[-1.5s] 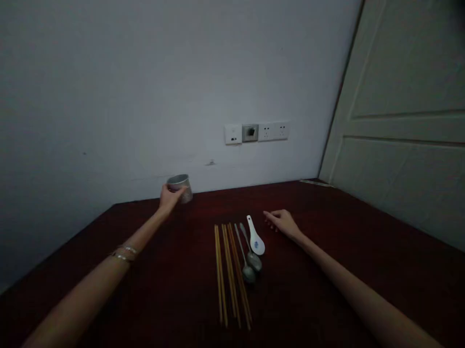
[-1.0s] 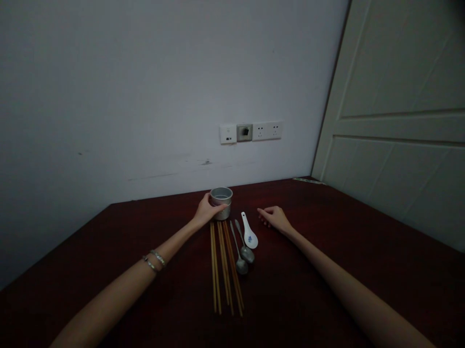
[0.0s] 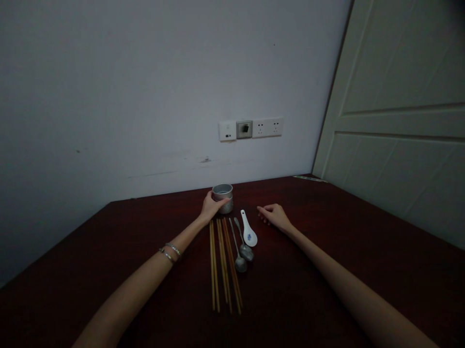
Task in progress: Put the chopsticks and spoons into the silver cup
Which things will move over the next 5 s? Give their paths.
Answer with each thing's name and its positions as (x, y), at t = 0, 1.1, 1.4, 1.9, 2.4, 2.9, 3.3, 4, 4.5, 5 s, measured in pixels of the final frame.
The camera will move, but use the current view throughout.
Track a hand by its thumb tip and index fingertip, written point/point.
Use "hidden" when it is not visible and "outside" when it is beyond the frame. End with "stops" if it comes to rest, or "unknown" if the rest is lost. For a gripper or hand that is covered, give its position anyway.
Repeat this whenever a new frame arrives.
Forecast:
pair of light wooden chopsticks: (214, 263) (214, 263) (214, 263) (215, 264) (213, 263) (217, 247) (226, 243) stops
left hand: (228, 200)/(219, 191) (204, 212)/(205, 213) (208, 232)/(206, 239) (216, 234)/(210, 238) (216, 233)/(210, 235) (222, 209)/(217, 217) (229, 207)/(225, 214) (225, 196)/(226, 195) stops
right hand: (258, 207)/(260, 216) (258, 208)/(260, 218) (259, 209)/(260, 218) (258, 209)/(260, 218) (258, 209)/(260, 218) (250, 202)/(247, 205) (225, 227)/(220, 222) stops

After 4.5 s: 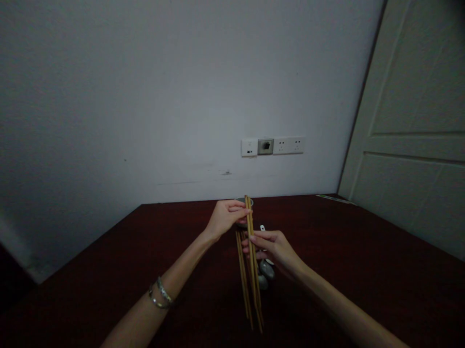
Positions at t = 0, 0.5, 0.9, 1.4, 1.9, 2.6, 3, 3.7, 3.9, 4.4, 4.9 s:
pair of light wooden chopsticks: (252, 250) (253, 250) (253, 249) (253, 250) (253, 250) (254, 250) (254, 252) (243, 252) (240, 249) (241, 193) (242, 176)
left hand: (252, 211)/(249, 209) (252, 210)/(249, 208) (253, 211)/(250, 209) (252, 211)/(250, 209) (253, 211)/(249, 210) (249, 206)/(246, 193) (249, 206)/(246, 194) (245, 203)/(242, 191) (242, 204)/(241, 191) (216, 185)/(214, 177) (215, 194)/(217, 190)
right hand: (252, 237)/(244, 236) (251, 238)/(244, 236) (252, 236)/(243, 235) (252, 236)/(244, 234) (252, 236)/(243, 232) (251, 236)/(242, 232) (251, 237)/(243, 234) (240, 233)/(240, 235) (238, 233)/(239, 235) (241, 188)/(242, 189) (241, 171)/(243, 172)

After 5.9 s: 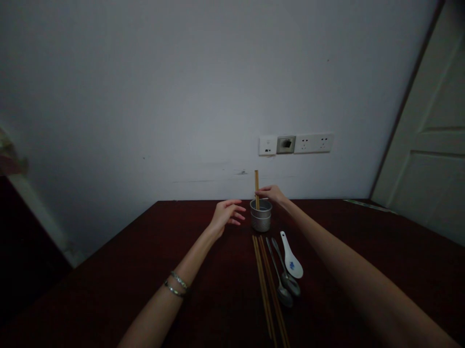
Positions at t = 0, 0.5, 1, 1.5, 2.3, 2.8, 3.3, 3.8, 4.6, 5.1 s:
pair of tan wooden chopsticks: (264, 286) (264, 286) (264, 286) (264, 286) (264, 286) (263, 285) (264, 283) (264, 281) (268, 252) (270, 249)
left hand: (239, 206)/(241, 202) (239, 209)/(242, 203) (239, 209)/(243, 205) (240, 210)/(243, 206) (256, 253)/(254, 258) (262, 256)/(254, 263) (263, 254)/(256, 260) (265, 253)/(258, 251) (270, 218)/(264, 222) (271, 219)/(265, 219)
right hand: (256, 193)/(257, 194) (255, 196)/(256, 196) (256, 195)/(256, 196) (256, 196)/(256, 197) (310, 230)/(306, 231) (315, 239)/(309, 236) (315, 240)/(309, 237) (316, 239)/(309, 236) (278, 232)/(269, 224) (267, 239)/(260, 239)

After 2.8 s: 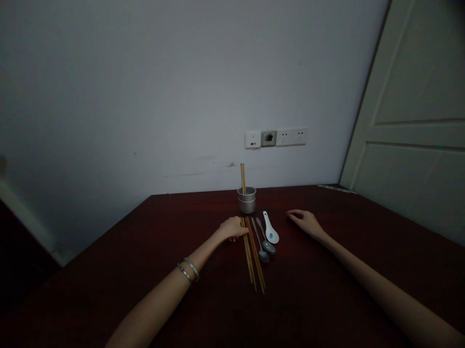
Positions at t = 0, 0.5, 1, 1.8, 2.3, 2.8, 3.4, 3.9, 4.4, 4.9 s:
pair of tan wooden chopsticks: (248, 252) (249, 252) (249, 251) (249, 221) (250, 217) (256, 221) stops
left hand: (247, 231)/(241, 237) (248, 230)/(243, 235) (249, 230)/(244, 229) (251, 196)/(247, 201) (251, 196)/(247, 198) (256, 190)/(251, 176) (260, 194)/(255, 180) (259, 195)/(254, 179) (260, 195)/(255, 181) (259, 197)/(249, 173)
right hand: (290, 216)/(286, 214) (290, 215)/(286, 214) (290, 215)/(286, 214) (256, 205)/(250, 201) (247, 209)/(243, 213) (254, 216)/(246, 213) stops

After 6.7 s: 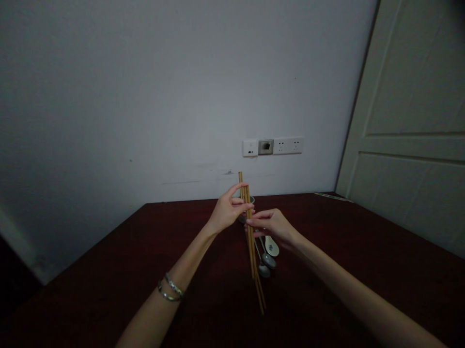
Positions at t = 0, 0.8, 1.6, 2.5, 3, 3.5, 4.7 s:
pair of tan wooden chopsticks: (250, 231) (249, 198) (245, 183) (243, 192) stops
left hand: (254, 206)/(247, 185) (221, 185)/(218, 176) (206, 203)/(206, 199) (208, 207)/(207, 204) (208, 208)/(207, 205) (208, 209)/(208, 205) (254, 240)/(248, 246)
right hand: (248, 222)/(247, 223) (249, 190)/(247, 192) (245, 179)/(246, 180) (243, 190)/(244, 191) (243, 191)/(244, 192) (243, 192)/(244, 192) (281, 227)/(277, 222)

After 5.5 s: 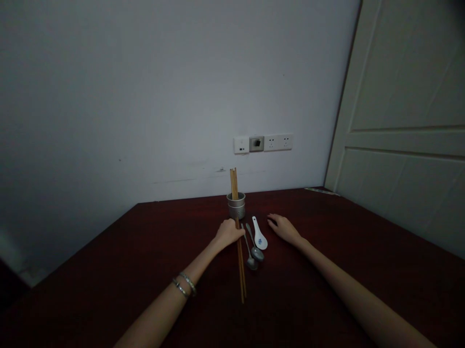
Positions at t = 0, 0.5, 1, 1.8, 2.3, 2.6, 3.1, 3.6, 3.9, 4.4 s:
pair of reddish-brown chopsticks: (240, 260) (241, 235) (247, 233) (245, 231) stops
left hand: (242, 230)/(239, 234) (241, 205)/(238, 211) (247, 203)/(245, 203) (248, 204)/(242, 203) (248, 204)/(243, 202) (244, 199)/(237, 185) (242, 199)/(233, 184) stops
right hand: (269, 221)/(266, 217) (242, 216)/(237, 219) (244, 219)/(241, 220) (243, 221)/(239, 222) stops

